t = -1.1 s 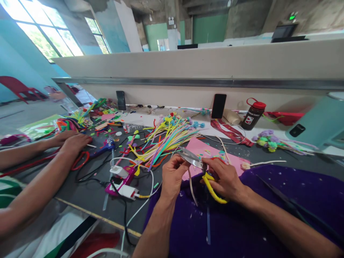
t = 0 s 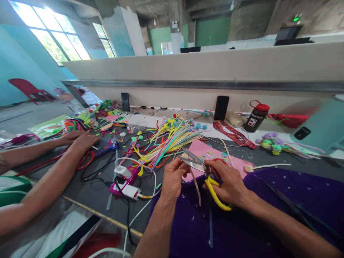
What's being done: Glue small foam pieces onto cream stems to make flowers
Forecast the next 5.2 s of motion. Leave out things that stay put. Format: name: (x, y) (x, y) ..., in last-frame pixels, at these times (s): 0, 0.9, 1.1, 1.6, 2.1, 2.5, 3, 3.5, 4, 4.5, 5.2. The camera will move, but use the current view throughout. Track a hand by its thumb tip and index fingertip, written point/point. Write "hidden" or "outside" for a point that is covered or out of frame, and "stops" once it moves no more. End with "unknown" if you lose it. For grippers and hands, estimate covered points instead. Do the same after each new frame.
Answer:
scissors with yellow and red handles: (208, 174) (208, 175) (208, 174) (214, 170) (208, 174) (220, 161) (219, 165) (216, 169) (218, 166) (218, 167) (222, 161)
cream pipe-cleaner flower stem: (194, 178) (198, 180) (198, 180) (195, 178) (196, 178) (195, 184) (190, 195) (192, 187) (195, 184) (194, 192) (197, 206)
left hand: (189, 163)/(190, 163) (193, 166)/(194, 167) (193, 165)/(194, 167) (191, 163)/(193, 164) (189, 163)/(191, 164) (195, 172)/(199, 175) (188, 169)/(191, 175) (189, 162)/(192, 167) (197, 166)/(200, 170) (192, 166)/(196, 170) (210, 180)/(213, 188)
right hand: (206, 184)/(205, 164) (206, 186)/(204, 165) (205, 185)/(205, 165) (210, 177)/(209, 160) (207, 182)/(206, 163) (216, 170)/(212, 156) (215, 179)/(211, 161) (211, 178)/(209, 161) (212, 174)/(211, 155) (212, 175)/(210, 158) (217, 172)/(211, 159)

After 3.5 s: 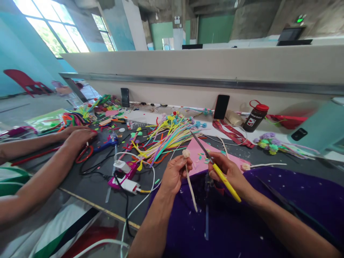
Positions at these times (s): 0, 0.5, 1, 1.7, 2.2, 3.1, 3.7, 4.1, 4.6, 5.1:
scissors with yellow and red handles: (214, 166) (216, 163) (216, 164) (220, 158) (216, 159) (221, 155) (216, 159) (215, 160) (214, 160) (219, 155)
cream pipe-cleaner flower stem: (190, 182) (193, 180) (192, 187) (194, 201) (195, 199) (196, 191) (195, 193) (195, 193) (195, 192) (193, 189)
left hand: (188, 158)/(191, 163) (195, 162)/(199, 166) (191, 162)/(195, 166) (208, 177)/(210, 184) (208, 177)/(211, 186) (205, 172)/(207, 178) (210, 177)/(211, 183) (209, 177)/(211, 183) (209, 178)/(211, 182) (203, 171)/(205, 175)
right hand: (209, 174)/(208, 158) (210, 170)/(210, 152) (210, 171)/(208, 155) (215, 169)/(209, 156) (213, 170)/(208, 158) (217, 160)/(210, 152) (212, 166)/(208, 158) (211, 167)/(208, 160) (210, 167)/(208, 160) (216, 158)/(209, 154)

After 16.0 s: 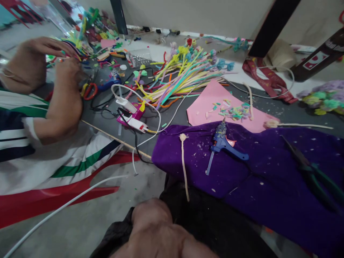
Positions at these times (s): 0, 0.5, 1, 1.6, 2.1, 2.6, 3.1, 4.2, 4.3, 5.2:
cream pipe-cleaner flower stem: (184, 166) (174, 165) (169, 154) (173, 123) (174, 123) (174, 122) (177, 124) (182, 126) (182, 126) (185, 125)
cream pipe-cleaner flower stem: (297, 125) (297, 125) (297, 125) (297, 125) (297, 125) (297, 120) (289, 111) stops
blue hot glue gun with orange trigger: (224, 144) (224, 144) (224, 144) (224, 144) (224, 144) (224, 144) (224, 144) (223, 140) (222, 141) (259, 130)

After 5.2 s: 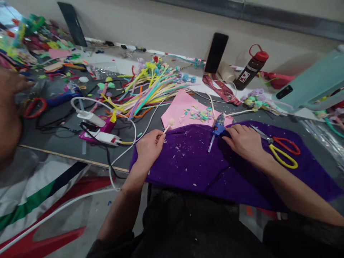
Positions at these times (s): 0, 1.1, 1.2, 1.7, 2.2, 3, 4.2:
cream pipe-cleaner flower stem: (163, 134) (160, 135) (160, 135) (160, 135) (160, 134) (159, 134) (169, 129)
left hand: (164, 136)/(163, 136) (161, 136)/(162, 137) (160, 136)/(161, 137) (160, 137)/(161, 137) (159, 136)/(161, 137) (159, 136)/(160, 137) (168, 127)/(167, 119)
right hand: (224, 138)/(226, 131) (177, 149)/(179, 149) (178, 149)/(180, 148) (185, 156)/(184, 156) (189, 144)/(188, 145) (191, 134)/(192, 135) (189, 170)/(187, 170)

